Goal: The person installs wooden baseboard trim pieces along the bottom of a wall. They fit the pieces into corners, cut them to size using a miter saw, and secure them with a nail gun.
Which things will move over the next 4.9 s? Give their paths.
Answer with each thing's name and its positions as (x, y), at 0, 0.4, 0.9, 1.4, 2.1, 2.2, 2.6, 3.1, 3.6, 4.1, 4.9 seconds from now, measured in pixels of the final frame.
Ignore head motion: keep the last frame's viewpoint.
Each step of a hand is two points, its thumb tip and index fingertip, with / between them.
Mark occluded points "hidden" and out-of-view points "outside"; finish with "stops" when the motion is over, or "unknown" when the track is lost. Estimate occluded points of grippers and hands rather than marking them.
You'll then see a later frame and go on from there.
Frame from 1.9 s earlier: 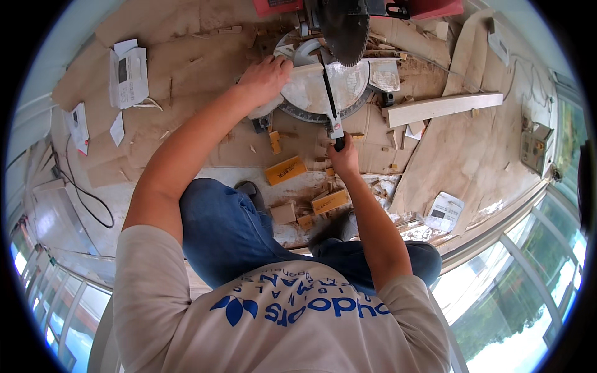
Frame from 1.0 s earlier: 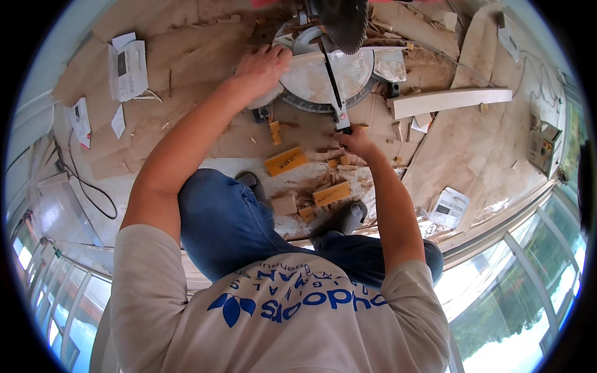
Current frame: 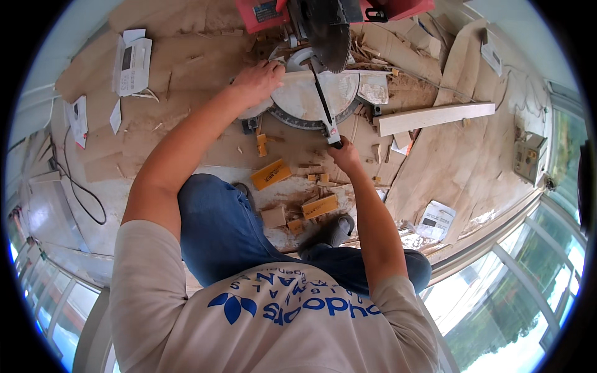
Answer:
right hand: (330, 149)/(338, 138) (457, 26)/(459, 20) (332, 153)/(345, 146) (324, 154)/(336, 151) (327, 151)/(332, 151) (325, 152)/(335, 147) (339, 148)/(338, 149) (343, 154)/(330, 154) (350, 148)/(335, 151) stops

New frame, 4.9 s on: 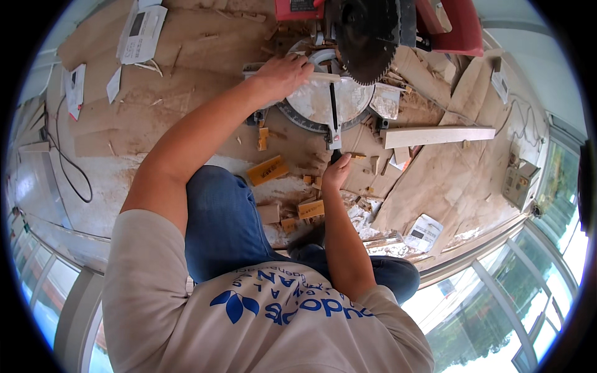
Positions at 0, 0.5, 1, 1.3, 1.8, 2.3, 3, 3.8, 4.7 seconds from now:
right hand: (347, 153)/(334, 155) (342, 150)/(332, 159) outside (436, 3)/outside (426, 25)/(447, 8) (425, 41)/(446, 20) outside (441, 62)/(433, 57) (445, 59)/(433, 63)

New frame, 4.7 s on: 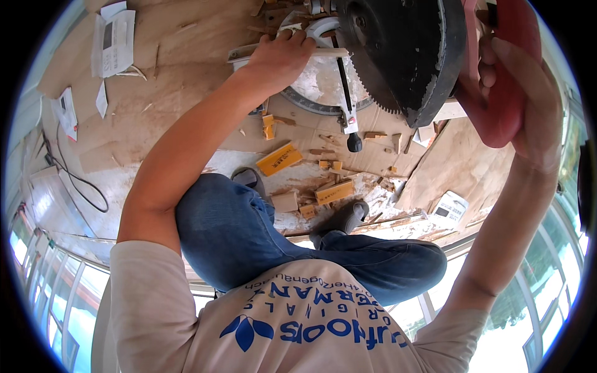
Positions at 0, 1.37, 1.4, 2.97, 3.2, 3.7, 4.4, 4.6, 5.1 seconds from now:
red and silver miter saw: (364, 48) (356, 67) (356, 67) (370, 41) stops
right hand: (502, 47)/(483, 47) (453, 122)/(452, 99) (451, 125)/(450, 106) unknown

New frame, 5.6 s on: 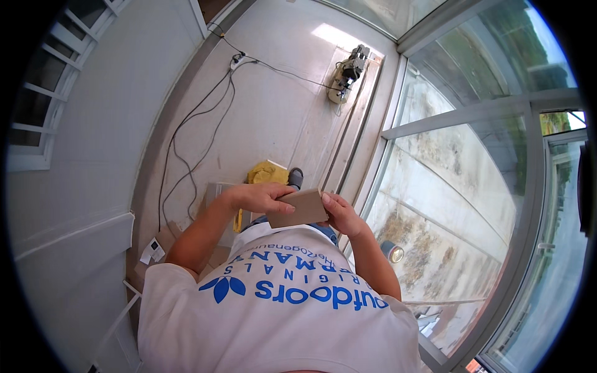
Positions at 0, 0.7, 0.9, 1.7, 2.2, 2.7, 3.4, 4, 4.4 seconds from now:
short beige baseboard piece: (298, 208) outside outside outside outside outside (126, 10) (112, 16) (81, 40)
left hand: (296, 207)/(299, 199) outside/(297, 1) outside outside outside outside (126, 7)/(127, 12) (113, 13)/(116, 15) (80, 40)/(80, 44)
right hand: (325, 190)/(309, 201) outside outside outside outside outside outside outside outside

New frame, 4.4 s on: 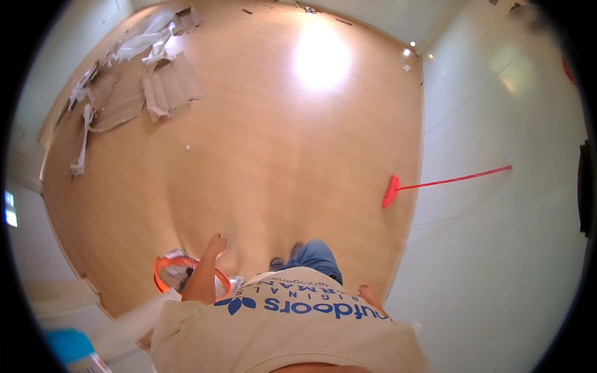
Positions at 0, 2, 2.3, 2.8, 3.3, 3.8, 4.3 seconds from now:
short beige baseboard piece: (229, 238) outside outside outside outside outside outside
left hand: (225, 241)/(219, 239) outside/(235, 1) outside outside outside outside outside
right hand: (353, 288)/(353, 289) outside outside outside outside outside outside

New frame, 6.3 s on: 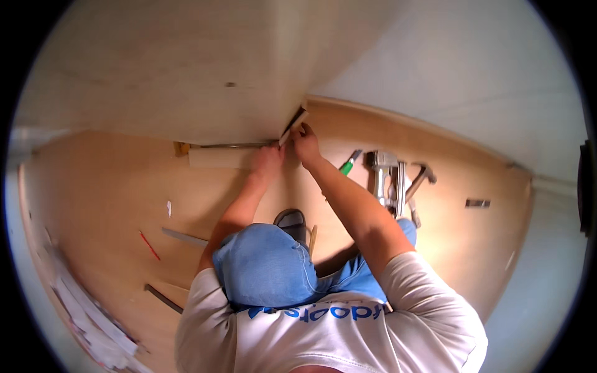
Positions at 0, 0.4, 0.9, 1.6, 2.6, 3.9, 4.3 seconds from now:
right hand: (292, 128)/(301, 121) (295, 129)/(305, 117) (290, 129)/(305, 114) (305, 126)/(301, 108) (300, 118)/(294, 110) (298, 120)/(300, 108) (297, 120)/(300, 107)

